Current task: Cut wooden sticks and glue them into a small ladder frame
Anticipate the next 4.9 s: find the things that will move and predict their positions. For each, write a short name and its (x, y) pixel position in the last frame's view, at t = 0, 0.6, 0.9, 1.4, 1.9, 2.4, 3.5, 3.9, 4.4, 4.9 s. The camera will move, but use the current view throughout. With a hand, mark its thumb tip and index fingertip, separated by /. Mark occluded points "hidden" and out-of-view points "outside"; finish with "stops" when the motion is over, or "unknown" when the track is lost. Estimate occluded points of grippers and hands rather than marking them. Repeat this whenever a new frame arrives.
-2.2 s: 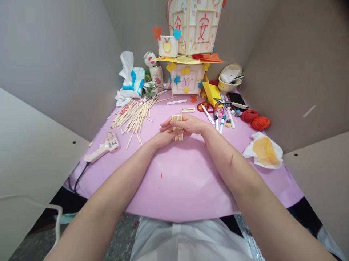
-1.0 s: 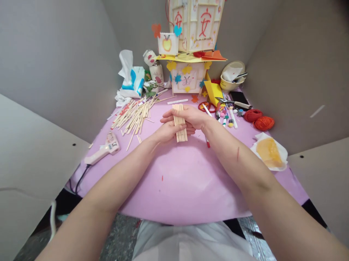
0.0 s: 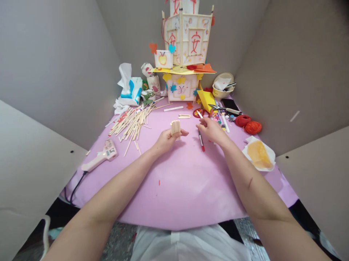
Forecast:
bundle of short wooden sticks: (176, 130) (175, 130) (175, 132) (175, 131) (174, 131) (174, 130) (174, 131) (175, 132) (170, 130) (181, 157)
red and white marker pen: (201, 141) (194, 133) (189, 128) (185, 108) (173, 106) (174, 107) (179, 109) (177, 101) (196, 116) (200, 135)
left hand: (183, 133)/(187, 134) (181, 134)/(186, 134) (182, 134)/(187, 136) (181, 134)/(187, 136) (182, 134)/(187, 132) (184, 131)/(188, 130) (183, 132)/(187, 129) (182, 134)/(187, 138) (178, 128)/(183, 130) (189, 152)/(193, 154)
right hand: (197, 125)/(198, 120) (197, 129)/(192, 128) (196, 128)/(197, 122) (183, 113)/(178, 111) (169, 125)/(167, 117) (169, 125)/(169, 121) (169, 124)/(169, 121) (174, 124)/(175, 114) (194, 125)/(195, 122) (196, 142)/(191, 141)

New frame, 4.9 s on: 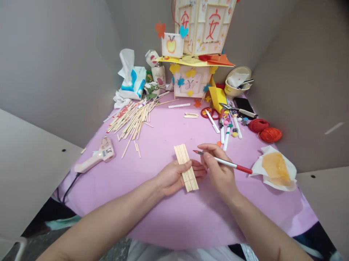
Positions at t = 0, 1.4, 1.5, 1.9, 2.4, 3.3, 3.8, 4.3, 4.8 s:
red and white marker pen: (222, 161) (204, 165) (203, 164) stops
right hand: (206, 153)/(199, 150) (193, 164)/(192, 162) (193, 163)/(191, 161) stops

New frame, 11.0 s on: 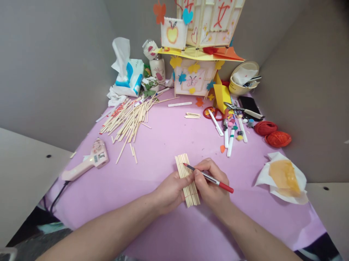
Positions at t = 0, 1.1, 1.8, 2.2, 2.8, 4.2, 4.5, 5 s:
red and white marker pen: (208, 178) (213, 180) (206, 191) stops
left hand: (198, 172)/(205, 175) (198, 174)/(203, 173) (198, 175)/(201, 182) stops
right hand: (197, 173)/(196, 174) (202, 174)/(199, 169) (191, 180)/(189, 178) (191, 180)/(189, 178) (192, 177)/(190, 177) stops

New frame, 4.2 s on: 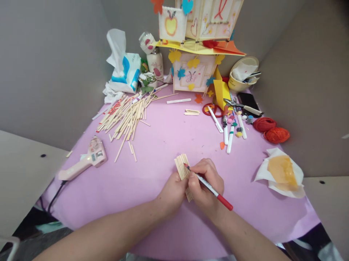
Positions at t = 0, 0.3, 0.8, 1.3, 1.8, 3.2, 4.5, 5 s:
left hand: (197, 173)/(202, 178) (198, 173)/(202, 178) (197, 173)/(203, 178) (198, 173)/(203, 177) (197, 173)/(203, 177) (197, 172)/(204, 174) (199, 172)/(205, 172) (199, 172)/(204, 171)

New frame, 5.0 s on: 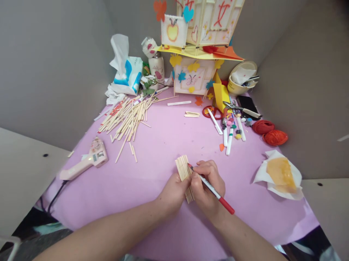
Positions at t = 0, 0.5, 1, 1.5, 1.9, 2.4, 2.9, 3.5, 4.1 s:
bundle of short wooden sticks: (186, 178) (186, 179) (186, 150) (187, 153) (188, 156) (189, 157) (187, 148) (189, 151) (185, 146)
red and white marker pen: (211, 188) (214, 188) (230, 155) (210, 137) (206, 139) (206, 141) (217, 136) (218, 134) (217, 140)
left hand: (199, 173)/(204, 172) (199, 174)/(205, 173) (196, 155)/(201, 155) (201, 155)/(205, 154) (204, 157)/(207, 155) (205, 158)/(210, 143) (196, 151)/(201, 150) (198, 152)/(202, 150) (196, 149)/(199, 145)
right hand: (197, 176)/(195, 174) (199, 175)/(197, 174) (204, 159)/(210, 142) (184, 149)/(183, 139) (184, 150)/(183, 140) (184, 147)/(183, 142) (198, 142)/(194, 131) (191, 142)/(198, 134) (198, 137)/(199, 131)

